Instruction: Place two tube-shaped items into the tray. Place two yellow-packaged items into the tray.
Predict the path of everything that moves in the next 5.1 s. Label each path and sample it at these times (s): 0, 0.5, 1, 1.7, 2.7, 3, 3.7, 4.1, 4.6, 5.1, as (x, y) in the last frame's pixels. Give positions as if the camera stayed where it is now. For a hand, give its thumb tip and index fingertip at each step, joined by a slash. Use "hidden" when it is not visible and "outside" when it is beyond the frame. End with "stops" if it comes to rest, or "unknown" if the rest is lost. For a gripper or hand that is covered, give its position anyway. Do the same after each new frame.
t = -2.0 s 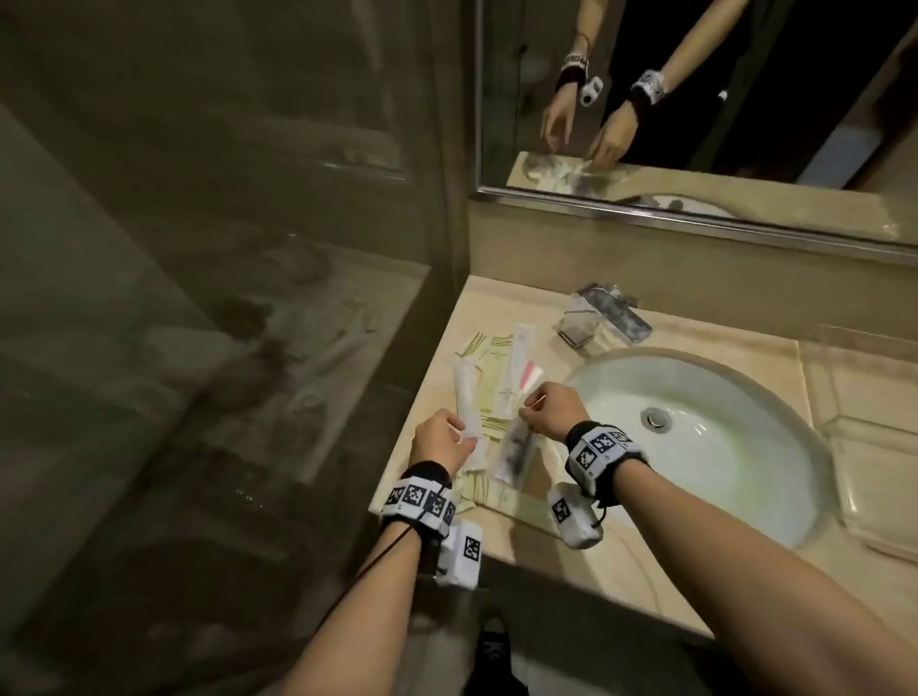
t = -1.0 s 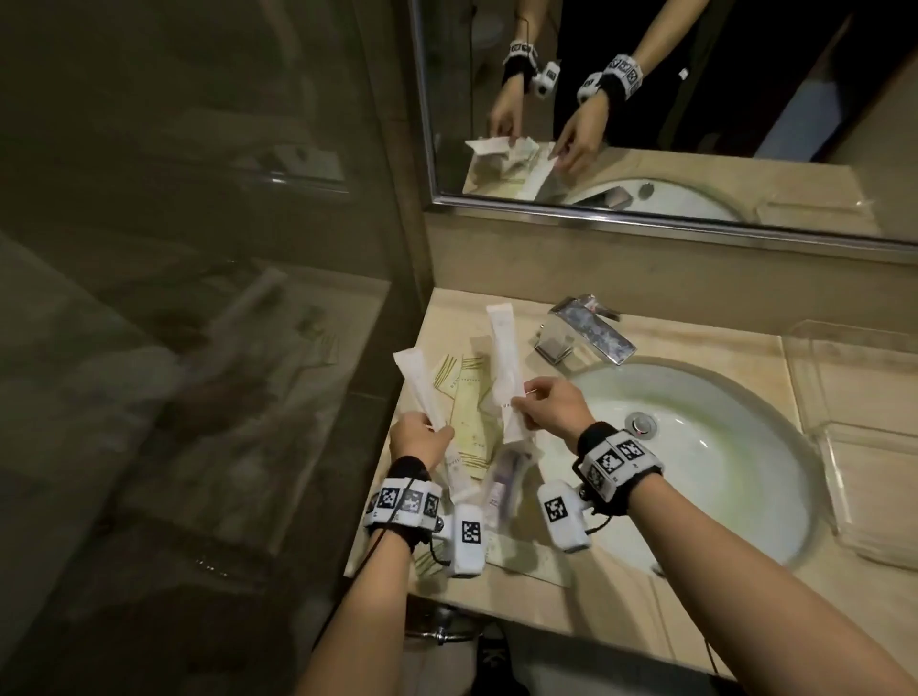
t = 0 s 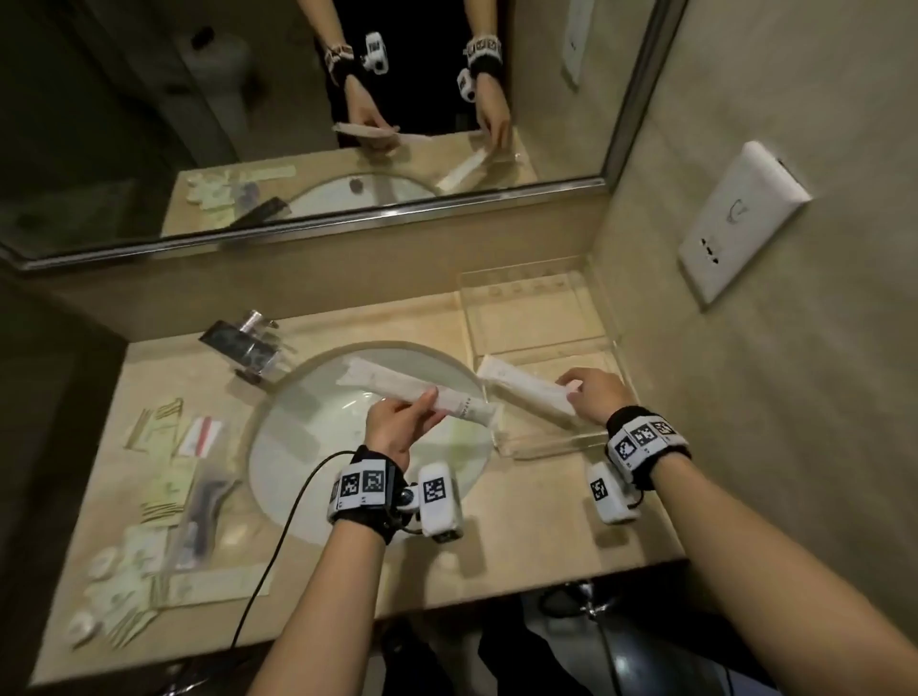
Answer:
long white tube-shaped packet: (420, 393) (436, 401) (485, 391) (555, 426) stops
long white tube-shaped packet: (542, 392) (555, 419) (552, 426) hidden hidden hidden hidden hidden hidden hidden
long yellow packet: (161, 442) (161, 442) (161, 442) (161, 442) (161, 442) (161, 442) (161, 442) (161, 442) (160, 443) (93, 503)
left hand: (436, 393)/(437, 399) (444, 394)/(446, 403) (492, 383)/(490, 393) (515, 428)/(518, 415) (466, 411)/(470, 404) (345, 460)/(346, 455) (101, 577)/(103, 574) (121, 510)/(110, 501) (155, 481)/(138, 473) (78, 526)/(87, 519)
right hand: (577, 395)/(560, 387) (570, 408)/(558, 404) (543, 372)/(541, 378) (600, 408)/(609, 395) (551, 380)/(546, 377) (420, 389)/(415, 389) (174, 491)/(180, 490) (171, 471)/(177, 464) (194, 462)/(194, 459) (194, 503)/(200, 499)

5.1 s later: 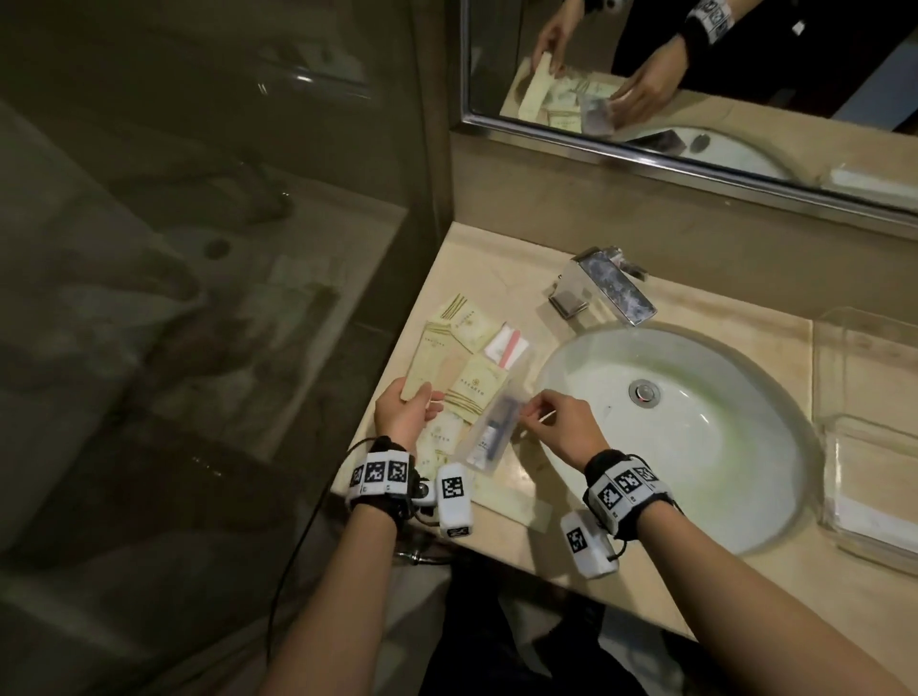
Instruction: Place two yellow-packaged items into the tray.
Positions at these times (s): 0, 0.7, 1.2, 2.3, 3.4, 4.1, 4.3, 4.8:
long yellow packet: (425, 367) (416, 460) (595, 387) (818, 401) (881, 435) (885, 459) (873, 466) (870, 462)
long yellow packet: (499, 498) (492, 491) (719, 431) outside hidden hidden hidden hidden
left hand: (425, 387)/(426, 383) (452, 514)/(442, 479) (625, 424)/(628, 418) (868, 438)/(863, 434) outside (910, 456)/(881, 450) (905, 473)/(866, 458) (893, 464)/(899, 466)
right hand: (523, 419)/(528, 418) (519, 511)/(525, 499) (762, 450)/(751, 436) outside outside outside outside outside

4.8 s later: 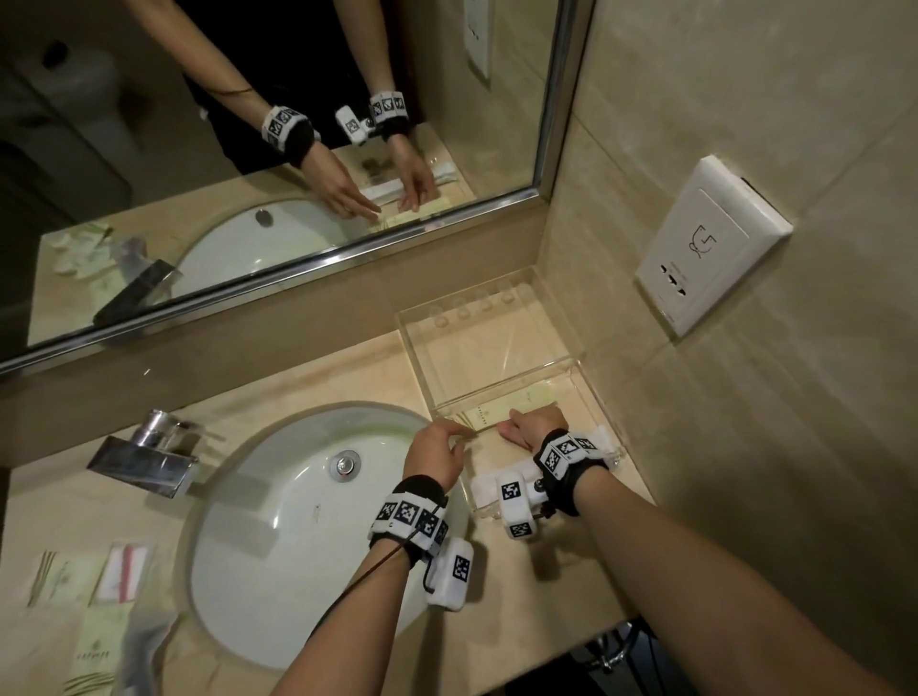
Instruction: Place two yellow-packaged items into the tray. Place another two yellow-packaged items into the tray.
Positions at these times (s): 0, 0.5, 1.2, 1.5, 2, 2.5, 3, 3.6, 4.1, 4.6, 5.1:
small yellow sachet: outside outside outside outside outside outside outside outside (257, 520) (432, 444) (413, 447)
small yellow sachet: (97, 650) (97, 650) (97, 650) (97, 650) (97, 650) (93, 653) (95, 655) (71, 624) (331, 472) (520, 436) (493, 445)
left hand: (461, 439)/(473, 432) (464, 442)/(474, 430) (263, 538)/(276, 532) outside outside outside outside outside (251, 564)/(238, 549) (417, 463)/(422, 462) (399, 466)/(404, 469)
right hand: (521, 395)/(520, 416) (511, 410)/(513, 430) (339, 436)/(341, 445) (205, 559)/(216, 563) (82, 688)/(92, 680) outside/(95, 615) outside/(97, 616) (32, 656)/(64, 624) (320, 480)/(335, 460) (541, 430)/(552, 419) (511, 439)/(521, 429)

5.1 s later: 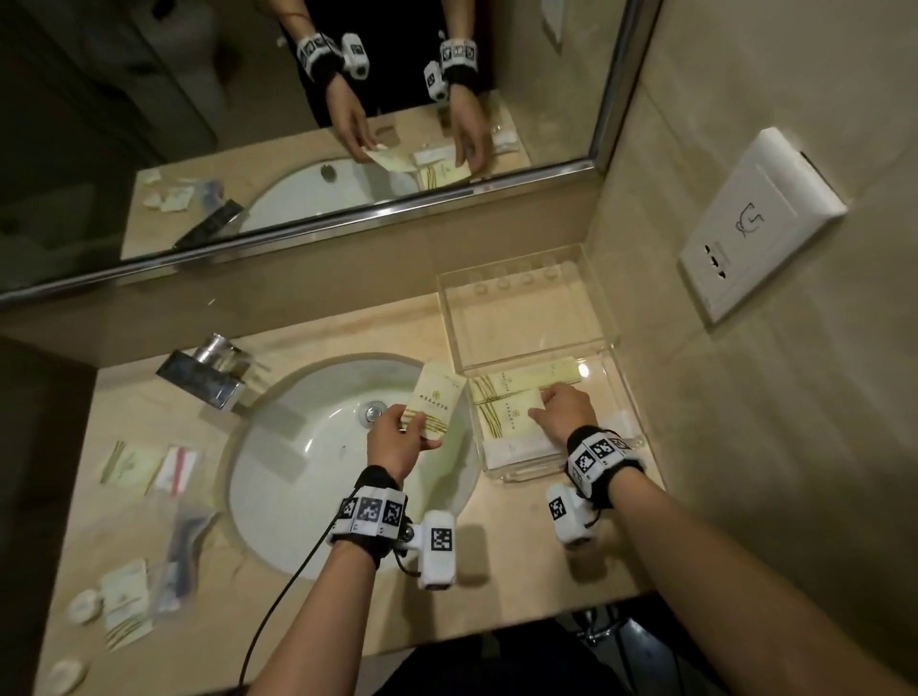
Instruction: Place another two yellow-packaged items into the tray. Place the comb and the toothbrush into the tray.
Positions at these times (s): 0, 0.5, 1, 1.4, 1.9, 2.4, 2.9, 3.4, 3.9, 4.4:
small yellow sachet: (435, 400) (484, 395) (517, 402) (516, 414) stops
clear packet with dark toiletry item: (182, 560) (182, 560) (182, 560) (182, 560) (182, 560) (182, 560) (182, 560) (182, 560) (190, 524) (234, 490)
small white packet with red stripe: (176, 469) (176, 469) (176, 469) (176, 469) (176, 469) (176, 469) (176, 469) (172, 466) (186, 457) (293, 421)
left hand: (419, 413)/(424, 417) (464, 408)/(463, 394) (464, 411)/(473, 410) (474, 417)/(484, 415) (348, 445)/(358, 446) (153, 627)/(154, 631) (69, 613)/(53, 613) (141, 557)/(113, 542) (178, 551)/(165, 546) (222, 492)/(224, 486)
right hand: (530, 409)/(543, 402) (504, 374)/(508, 372) (534, 401)/(546, 394) (529, 411)/(544, 409) (419, 384)/(426, 385) (233, 522)/(239, 520) (131, 527)/(143, 513) (154, 498)/(173, 443) (166, 466)/(189, 445) (281, 428)/(287, 422)

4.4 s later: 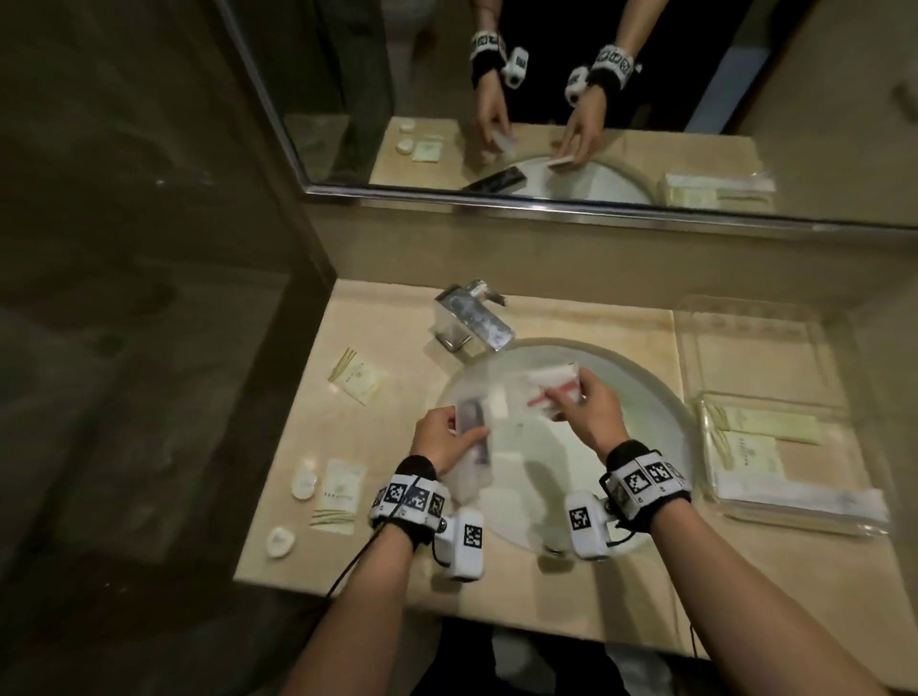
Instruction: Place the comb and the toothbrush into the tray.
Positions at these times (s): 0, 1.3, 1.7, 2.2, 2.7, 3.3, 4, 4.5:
clear packet with dark toiletry item: (473, 431) (754, 420) (793, 434) (799, 443) (783, 443) (793, 456) hidden hidden
small white packet with red stripe: (551, 386) (831, 447) (872, 482) (868, 495) (867, 487) (884, 501) (886, 470) (857, 460)
left hand: (489, 429)/(475, 424) (797, 409)/(784, 415) (818, 419)/(809, 409) (805, 392)/(793, 399) (773, 408)/(762, 413) (805, 445)/(776, 446) (863, 447)/(834, 444) (811, 454)/(803, 445)
right hand: (552, 389)/(555, 386) (849, 445)/(835, 442) (881, 458)/(848, 458) (861, 455)/(847, 463) (871, 455)/(860, 463) (887, 476)/(878, 479) (879, 443)/(880, 439) (868, 467)/(881, 471)

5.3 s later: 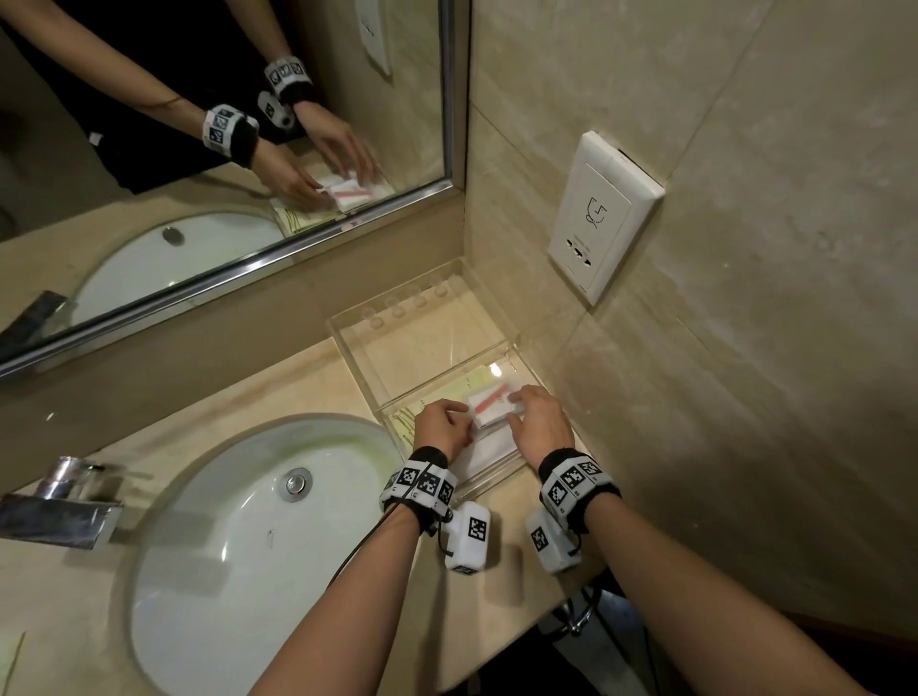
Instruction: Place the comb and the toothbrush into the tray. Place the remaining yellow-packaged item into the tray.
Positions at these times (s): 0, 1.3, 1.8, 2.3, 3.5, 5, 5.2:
small white packet with red stripe: (493, 403) hidden (483, 424) hidden hidden hidden hidden
small yellow sachet: hidden hidden outside outside outside (335, 440) (332, 447)
small yellow sachet: outside outside outside outside outside (437, 390) (435, 402)
left hand: (458, 418)/(466, 413) (414, 416)/(417, 418) (215, 595)/(219, 597) outside outside (336, 460)/(312, 445) (337, 467)/(312, 458)
right hand: (513, 415)/(511, 398) (491, 396)/(484, 376) (288, 490)/(281, 487) outside outside (452, 386)/(461, 373) (447, 401)/(459, 389)

